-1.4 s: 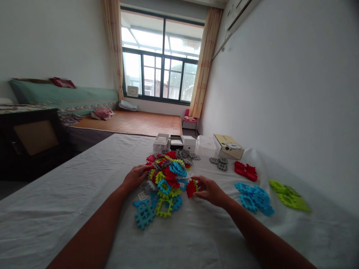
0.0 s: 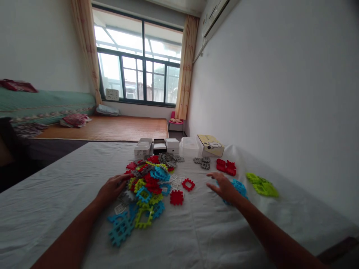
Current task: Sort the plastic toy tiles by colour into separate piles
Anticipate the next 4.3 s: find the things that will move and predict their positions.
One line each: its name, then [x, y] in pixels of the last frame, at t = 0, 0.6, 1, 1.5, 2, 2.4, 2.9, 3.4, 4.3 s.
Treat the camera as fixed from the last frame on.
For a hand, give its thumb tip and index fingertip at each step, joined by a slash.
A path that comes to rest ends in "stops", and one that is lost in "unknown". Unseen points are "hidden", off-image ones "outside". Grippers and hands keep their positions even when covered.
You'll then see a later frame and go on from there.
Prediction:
solid red square tile: [177, 197] [177, 197] [177, 197] [187, 188] [222, 166] hidden hidden hidden hidden
red square frame tile: [188, 185] [221, 165] hidden hidden hidden hidden hidden hidden hidden
blue toothed tile: hidden hidden hidden hidden hidden hidden [159, 176] [172, 183] [218, 175]
right hand: [210, 183]/[209, 176] [219, 168]/[219, 162] [198, 178]/[195, 172] [192, 191]/[186, 182] [218, 167]/[218, 165] [165, 185]/[163, 178] [160, 184]/[159, 175] [181, 188]/[177, 181] [220, 181]/[214, 170]

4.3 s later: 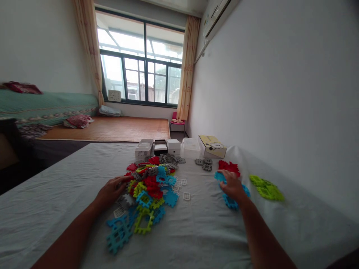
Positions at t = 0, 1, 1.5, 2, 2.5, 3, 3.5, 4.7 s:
solid blue square tile: [171, 199] [174, 197] [229, 195] hidden hidden hidden hidden hidden
blue toothed tile: [162, 173] [162, 173] [162, 173] [162, 176] [204, 178] [226, 183] hidden hidden
small blue tile: hidden hidden hidden hidden [172, 182] [172, 182] [171, 183] [163, 171]
right hand: [222, 183]/[216, 172] [179, 205]/[174, 192] [226, 197]/[223, 189] [164, 188]/[160, 183] [205, 185]/[204, 183] [221, 183]/[220, 181] [170, 188]/[169, 178] [171, 180]/[167, 173]

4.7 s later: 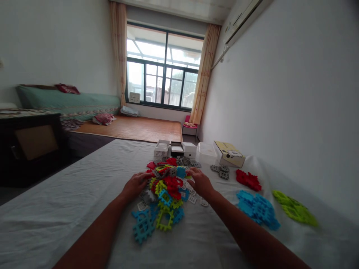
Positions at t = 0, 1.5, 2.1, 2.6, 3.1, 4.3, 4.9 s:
blue square frame tile: [165, 198] [165, 198] [178, 194] [265, 203] hidden hidden hidden
blue open frame tile: [185, 194] [185, 194] [185, 194] [185, 194] [185, 194] [264, 203] hidden
right hand: [189, 181]/[185, 174] [211, 204]/[203, 199] [183, 196]/[182, 195] [267, 210]/[264, 204] [207, 210]/[204, 206] [260, 199]/[254, 194] [206, 203]/[202, 198]

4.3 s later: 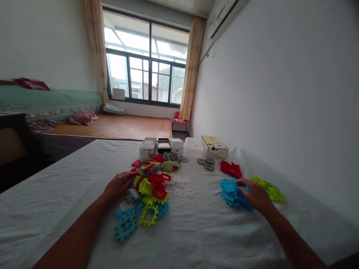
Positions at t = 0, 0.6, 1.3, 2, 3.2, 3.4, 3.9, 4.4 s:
small white window tile: [186, 180] [186, 180] [186, 180] [186, 180] [191, 179] [202, 175] [201, 177] hidden
right hand: [239, 186]/[235, 183] [191, 195]/[187, 192] [218, 188]/[218, 183] [213, 185]/[213, 179] [191, 179]/[189, 178] [202, 174]/[200, 172] [180, 188]/[176, 183] [188, 184]/[185, 185]

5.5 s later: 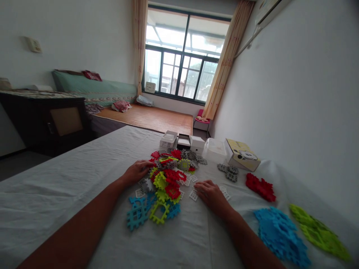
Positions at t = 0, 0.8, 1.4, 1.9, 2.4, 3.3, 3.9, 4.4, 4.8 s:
small white lattice tile: hidden [196, 187] [196, 187] [197, 185] [213, 185] hidden hidden hidden hidden
small white window tile: [194, 195] [194, 195] [194, 195] [194, 195] [194, 195] [215, 192] hidden hidden hidden
small white square tile: hidden hidden hidden hidden hidden hidden hidden [195, 203] [216, 190]
right hand: [198, 192]/[194, 186] [205, 196]/[204, 192] [217, 187]/[214, 185] [198, 193]/[193, 188] [211, 186]/[210, 186] [211, 188]/[205, 186] [189, 198]/[185, 187] [194, 212]/[193, 202] [211, 185]/[211, 185]

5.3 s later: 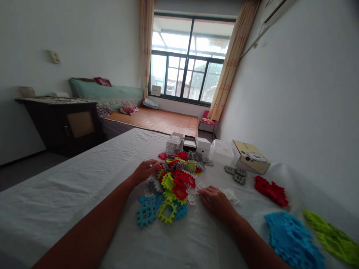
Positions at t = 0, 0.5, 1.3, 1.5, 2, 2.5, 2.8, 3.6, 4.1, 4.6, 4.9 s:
white arched window tile: [192, 200] [192, 200] [192, 200] [192, 200] [192, 200] [192, 200] [192, 200] [192, 200] [200, 212] [218, 199] hidden
lime green toothed frame tile: hidden hidden hidden hidden [165, 181] [166, 170] [167, 169] [169, 172] stops
left hand: [161, 165]/[164, 166] [166, 173]/[168, 173] [166, 178]/[169, 174] [166, 180]/[168, 178] [165, 179]/[162, 179] [162, 166]/[160, 166] [160, 162]/[161, 161] [160, 167]/[164, 167] [160, 167]/[163, 167] [160, 174]/[164, 169] [158, 173]/[162, 167]
right hand: [202, 196]/[196, 193] [219, 187]/[215, 181] [207, 192]/[201, 188] [220, 187]/[214, 183] [200, 195]/[195, 190] [194, 198]/[193, 195] [198, 195]/[195, 194] [204, 196]/[205, 196] [204, 216]/[200, 205] [216, 193]/[215, 195] [212, 188]/[209, 188]

